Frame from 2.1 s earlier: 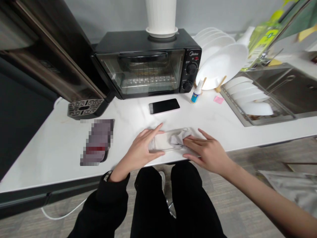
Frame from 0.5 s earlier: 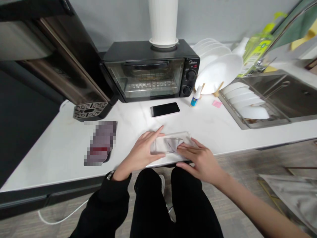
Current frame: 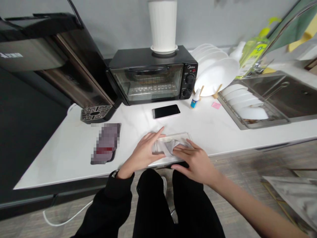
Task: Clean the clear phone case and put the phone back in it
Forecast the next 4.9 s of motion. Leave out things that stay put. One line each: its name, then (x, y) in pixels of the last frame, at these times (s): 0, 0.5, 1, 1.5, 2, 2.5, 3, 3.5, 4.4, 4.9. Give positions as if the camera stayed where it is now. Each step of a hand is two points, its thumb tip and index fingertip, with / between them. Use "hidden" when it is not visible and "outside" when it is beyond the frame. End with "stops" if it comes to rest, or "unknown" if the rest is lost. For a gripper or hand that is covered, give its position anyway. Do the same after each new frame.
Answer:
small gray cleaning cloth: (172, 147) (167, 146) (162, 147) (159, 145) (160, 145) (177, 140) (184, 141) (188, 142) (164, 148) (163, 146)
right hand: (171, 166)/(170, 153) (167, 168)/(166, 154) (159, 174)/(159, 154) (152, 174)/(156, 152) (153, 170)/(159, 149) (163, 164)/(170, 145) (176, 163)/(178, 146) (185, 160)/(185, 148) (165, 170)/(166, 156) (159, 175)/(160, 155)

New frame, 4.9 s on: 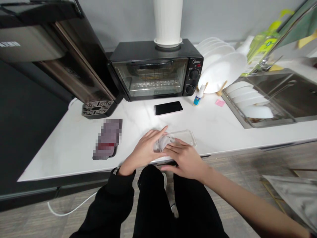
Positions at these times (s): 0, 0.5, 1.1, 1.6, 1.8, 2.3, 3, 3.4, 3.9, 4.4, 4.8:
small gray cleaning cloth: (165, 143) (163, 143) (164, 143) (163, 142) (182, 141) (170, 144) (188, 138) (171, 144) (167, 142) (164, 141) (178, 137)
right hand: (160, 172)/(162, 152) (158, 171)/(161, 152) (156, 170)/(163, 156) (155, 169)/(164, 152) (180, 163)/(180, 152) (168, 168)/(170, 154) (185, 156)/(187, 148) (168, 165)/(172, 155) (162, 168)/(166, 154) (161, 164)/(167, 153) (169, 156)/(175, 149)

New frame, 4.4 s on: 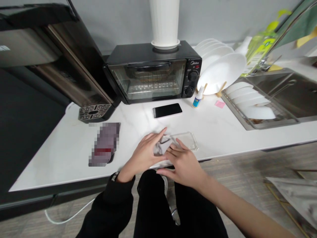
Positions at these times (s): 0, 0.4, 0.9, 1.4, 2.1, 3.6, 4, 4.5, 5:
small gray cleaning cloth: (164, 145) (178, 141) (184, 140) (188, 140) (164, 146) (166, 145) (188, 138) stops
right hand: (161, 169)/(167, 157) (170, 161)/(176, 153) (176, 159)/(181, 152) (179, 158)/(184, 152) (155, 171)/(163, 158) (157, 166)/(167, 153) (175, 155)/(182, 149) stops

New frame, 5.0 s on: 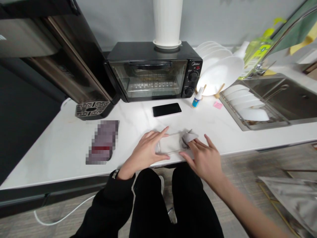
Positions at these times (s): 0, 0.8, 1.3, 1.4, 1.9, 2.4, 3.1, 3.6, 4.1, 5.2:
small gray cleaning cloth: (189, 138) (172, 144) (170, 142) (187, 139) (186, 138) (181, 142) (178, 150) (184, 150) (187, 149) (172, 150)
left hand: (169, 157)/(170, 127) (167, 156)/(168, 127) (169, 155)/(168, 126) (168, 155)/(168, 126) (169, 154)/(168, 126) (168, 153)/(168, 126) (168, 154)/(169, 126) (167, 154)/(169, 126) (168, 155)/(168, 126) (164, 151)/(167, 125)
right hand: (176, 155)/(183, 148) (166, 163)/(171, 156) (171, 156)/(172, 149) (183, 155)/(184, 148) (184, 155)/(182, 147) (184, 155)/(178, 141) (179, 167)/(174, 151) (185, 165)/(179, 151) (188, 164)/(182, 151) (174, 170)/(171, 150)

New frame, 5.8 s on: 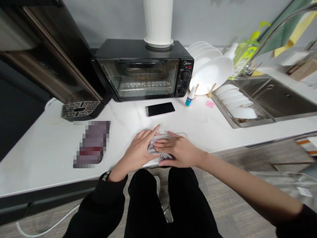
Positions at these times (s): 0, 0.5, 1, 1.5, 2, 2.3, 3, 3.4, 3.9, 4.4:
small gray cleaning cloth: (162, 145) (174, 146) (173, 144) (164, 142) (162, 143) (172, 147) (160, 143) (168, 147) (182, 145) (183, 146)
right hand: (162, 167)/(155, 150) (181, 168)/(171, 155) (179, 163)/(167, 142) (170, 161)/(158, 142) (167, 161)/(155, 143) (177, 170)/(164, 153) (163, 163)/(151, 147) (173, 169)/(162, 151) (184, 167)/(172, 150) (182, 166)/(171, 149)

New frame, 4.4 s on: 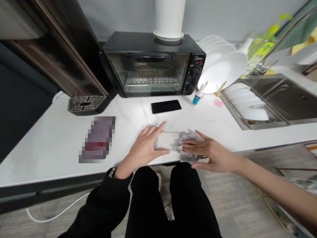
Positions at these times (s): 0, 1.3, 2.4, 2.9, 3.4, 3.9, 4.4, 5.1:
clear phone case: (175, 141) (171, 136) (175, 134) (167, 133) (175, 135) (173, 137) (173, 135) (173, 137)
small gray cleaning cloth: (189, 145) (175, 134) (180, 135) (160, 148) (176, 136) (160, 144) (183, 130) (156, 147)
left hand: (168, 151)/(166, 122) (163, 145)/(163, 148) (162, 146)/(166, 150) (162, 148)/(164, 154) (161, 146)/(167, 150) (161, 144)/(164, 152) (162, 146)/(164, 154) (160, 146)/(162, 153)
right hand: (188, 166)/(176, 148) (171, 149)/(164, 132) (162, 154)/(173, 126) (158, 168)/(165, 134) (159, 158)/(169, 130) (159, 167)/(165, 134) (162, 161)/(172, 129) (154, 166)/(164, 132)

